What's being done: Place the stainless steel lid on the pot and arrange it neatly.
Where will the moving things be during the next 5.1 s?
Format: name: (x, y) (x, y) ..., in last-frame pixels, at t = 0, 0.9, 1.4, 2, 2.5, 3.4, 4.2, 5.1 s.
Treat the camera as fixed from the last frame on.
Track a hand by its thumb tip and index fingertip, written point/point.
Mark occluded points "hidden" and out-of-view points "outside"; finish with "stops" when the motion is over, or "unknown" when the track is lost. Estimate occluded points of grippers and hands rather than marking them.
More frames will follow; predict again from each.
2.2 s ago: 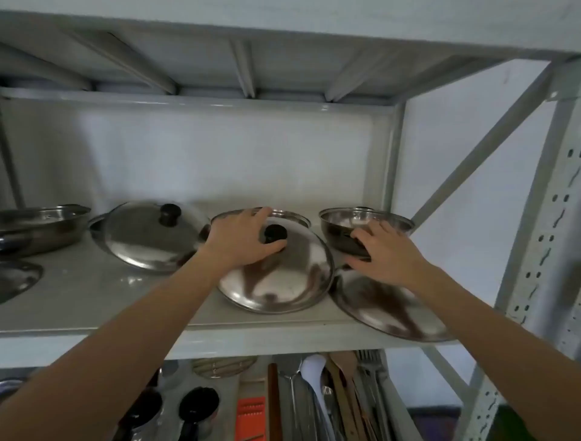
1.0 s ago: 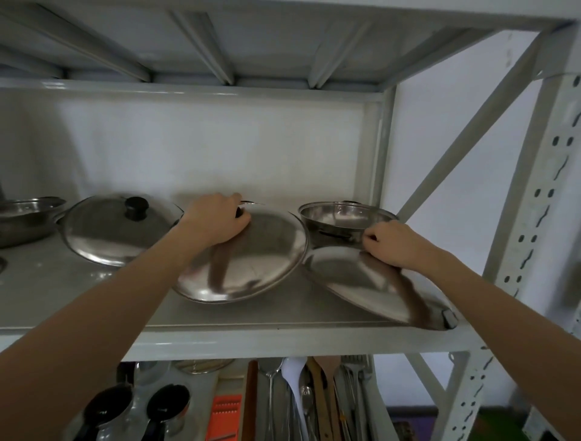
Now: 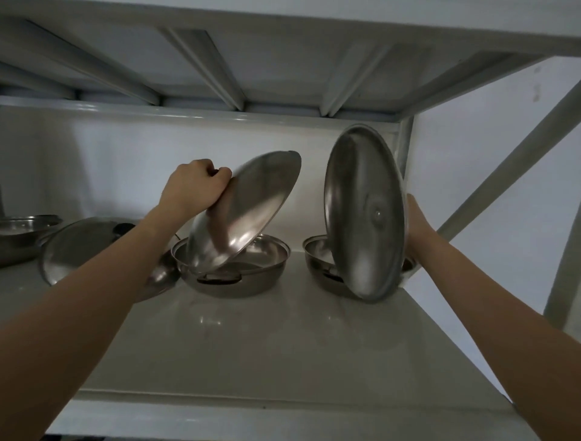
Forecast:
stainless steel lid with black knob: (368, 214) (352, 243) (350, 247) (351, 250) (349, 251) (354, 251) (354, 251) (366, 259)
stainless steel lid with black knob: (243, 211) (237, 242) (236, 251) (236, 251) (237, 251) (236, 250) (236, 250) (229, 256)
stainless steel pot with black handles: (331, 266) (331, 266) (331, 266) (331, 266) (331, 266) (331, 266) (331, 266) (363, 289)
stainless steel pot with black handles: (232, 268) (232, 268) (232, 268) (232, 268) (232, 268) (232, 268) (232, 268) (223, 289)
left hand: (222, 166)/(211, 183) (244, 207)/(232, 208) (246, 219)/(235, 220) (246, 222)/(235, 221) (246, 221)/(232, 222) (259, 215)/(257, 183) (243, 277)/(226, 277) (237, 288)/(226, 293)
right hand: (379, 204)/(388, 208) (353, 210)/(361, 215) (350, 216)/(357, 222) (352, 224)/(360, 230) (348, 223)/(358, 229) (333, 218)/(340, 198) (331, 279)/(338, 271) (342, 291)/(353, 310)

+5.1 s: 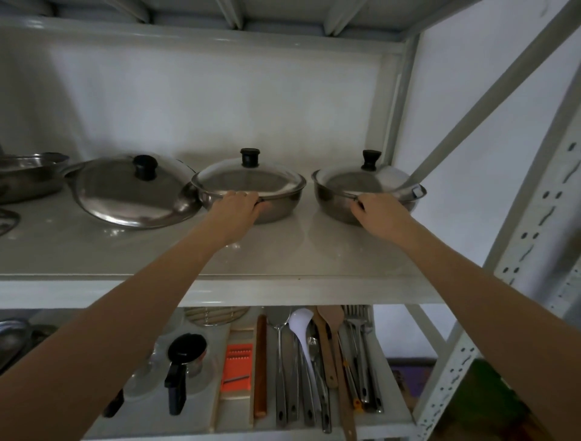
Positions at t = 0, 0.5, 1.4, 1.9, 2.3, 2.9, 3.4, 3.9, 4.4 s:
stainless steel lid with black knob: (368, 179) (379, 186) (389, 190) stops
stainless steel lid with black knob: (136, 191) (136, 191) (136, 191) (136, 191) (136, 191) (136, 191) (143, 191) (153, 187) (164, 167)
stainless steel pot with black handles: (367, 202) (376, 212) (389, 219) stops
stainless steel pot with black handles: (250, 203) (250, 212) (251, 219) stops
stainless steel pot with black handles: (71, 177) (71, 177) (71, 177) (71, 177) (71, 177) (71, 177) (71, 177) (79, 175) (95, 173)
left hand: (263, 200)/(251, 207) (261, 211)/(247, 216) (225, 202)/(191, 178) (222, 204)/(203, 197) (194, 193)/(178, 166) (70, 174)/(68, 147) (62, 196)/(65, 180) (78, 188)/(80, 190) (103, 186)/(103, 179)
right hand: (352, 199)/(361, 214) (365, 216)/(380, 231) (328, 228)/(331, 204) (292, 222)/(295, 210) (270, 187)/(271, 168) (142, 169)/(149, 149) (122, 168)/(148, 159) (136, 152)/(155, 158) (155, 134)/(168, 144)

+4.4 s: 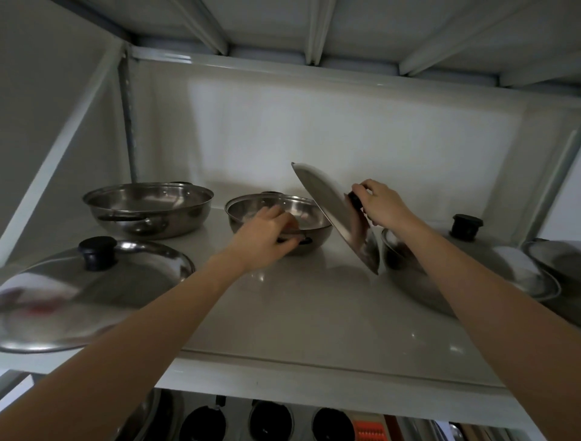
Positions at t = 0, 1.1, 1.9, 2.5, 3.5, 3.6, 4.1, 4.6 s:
stainless steel lid with black knob: (338, 216) (303, 208) (281, 214) (278, 214) (279, 216) (278, 217) (283, 216) (281, 230)
stainless steel pot with black handles: (279, 221) (275, 234) (280, 243) stops
left hand: (298, 239)/(291, 230) (218, 212)/(213, 232) (214, 207)/(223, 215) (226, 208)/(228, 208) (220, 214)/(219, 233) (220, 214)/(220, 233) (235, 223)/(234, 239) (256, 241)/(262, 244)
right hand: (354, 185)/(353, 194) (309, 171)/(306, 175) (280, 183)/(277, 185) (276, 186)/(272, 192) (276, 186)/(274, 190) (276, 186)/(274, 191) (283, 185)/(286, 173) (266, 247)/(270, 250)

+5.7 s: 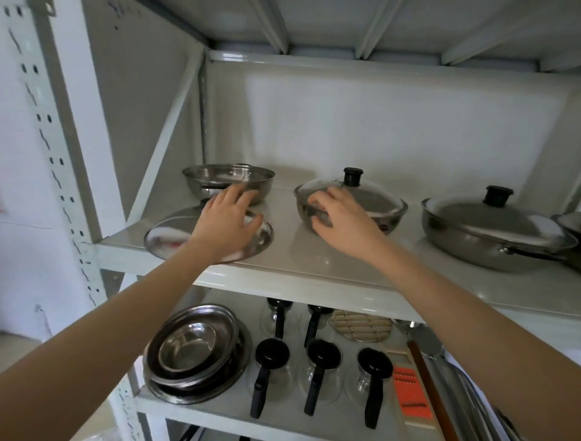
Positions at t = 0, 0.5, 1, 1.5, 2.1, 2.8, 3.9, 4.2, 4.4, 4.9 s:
stainless steel lid with black knob: (207, 235) (207, 235) (225, 225) (261, 204) (259, 167) (234, 161) (227, 174) stops
stainless steel pot with black handles: (229, 183) (229, 183) (229, 183) (227, 183) (229, 185) (231, 194) (235, 202) stops
left hand: (259, 215)/(254, 191) (183, 188)/(187, 179) (194, 166)/(209, 178) (214, 180)/(223, 186) (216, 178)/(209, 192) (192, 177)/(180, 184) (208, 184)/(197, 173) (208, 183)/(197, 172) (209, 184)/(197, 173) (210, 194)/(191, 166)
right hand: (315, 216)/(311, 203) (189, 209)/(209, 194) (219, 190)/(230, 197) (265, 171)/(266, 187) (276, 142)/(276, 158) (238, 128)/(244, 135) (222, 152)/(227, 159) (223, 152)/(227, 159) (223, 152)/(226, 157) (222, 151)/(225, 140)

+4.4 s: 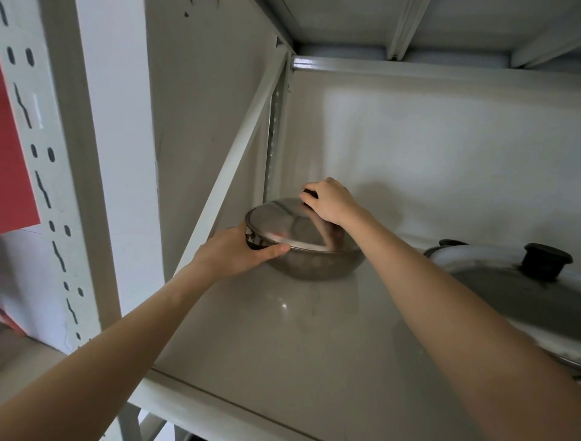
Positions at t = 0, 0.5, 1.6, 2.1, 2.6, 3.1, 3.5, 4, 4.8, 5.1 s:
stainless steel lid with black knob: (527, 296) (527, 296) (527, 296) (527, 296) (534, 297) (551, 308) (569, 325) (577, 334) stops
stainless steel lid with black knob: (306, 225) (305, 224) (300, 221) (310, 233) (306, 243) (302, 244) (299, 248) (298, 249) (311, 243) (311, 243)
stainless steel pot with black handles: (517, 338) (517, 338) (517, 338) (517, 338) (519, 340) (534, 352) (552, 376) (556, 387) (546, 381) (546, 381)
stainless steel pot with black handles: (309, 259) (307, 258) (298, 246) (305, 260) (300, 270) (297, 275) (295, 280) (293, 282) (300, 274) (300, 274)
left hand: (290, 246)/(267, 220) (289, 261)/(261, 211) (291, 258)/(283, 252) (322, 287)/(304, 282) (333, 315)/(307, 303) (314, 330)/(302, 314) (313, 346)/(297, 330) (312, 362)/(293, 342) outside/(536, 382) outside
right hand: (303, 192)/(304, 196) (304, 192)/(307, 174) (412, 282)/(415, 264) (554, 350)/(561, 318) outside outside outside outside outside unknown

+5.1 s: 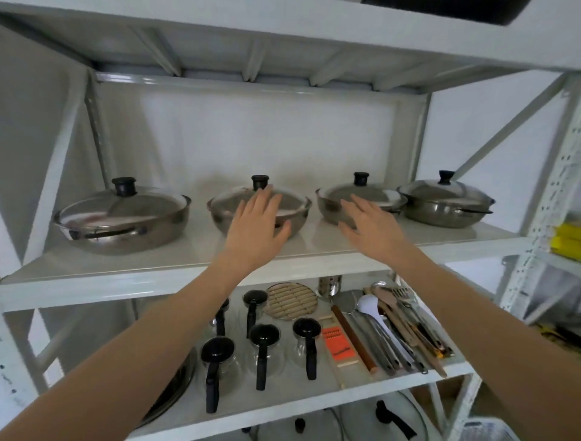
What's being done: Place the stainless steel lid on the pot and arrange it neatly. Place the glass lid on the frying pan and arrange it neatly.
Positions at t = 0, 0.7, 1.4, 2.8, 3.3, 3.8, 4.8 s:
stainless steel lid with black knob: (446, 192) (446, 192) (426, 195) (414, 195) (415, 195) (416, 194) hidden
stainless steel lid with black knob: (360, 194) (360, 194) (363, 194) (381, 196) (391, 196) (404, 197) hidden
stainless steel pot with black handles: (444, 212) (444, 212) (433, 214) (438, 214) (445, 214) (455, 213) (479, 234)
stainless steel pot with black handles: (358, 212) (358, 212) (354, 215) (336, 218) (333, 218) (328, 220) (328, 220)
left hand: (288, 219)/(278, 190) (403, 221)/(391, 206) (398, 210)/(382, 212) (407, 212)/(387, 216) (411, 216)/(391, 215) (423, 223)/(404, 207) (433, 315)/(416, 290)
right hand: (340, 221)/(342, 196) (450, 219)/(449, 200) (462, 213)/(462, 213) (475, 209)/(474, 216) (479, 209)/(478, 215) (489, 210)/(488, 206) (457, 309)/(442, 291)

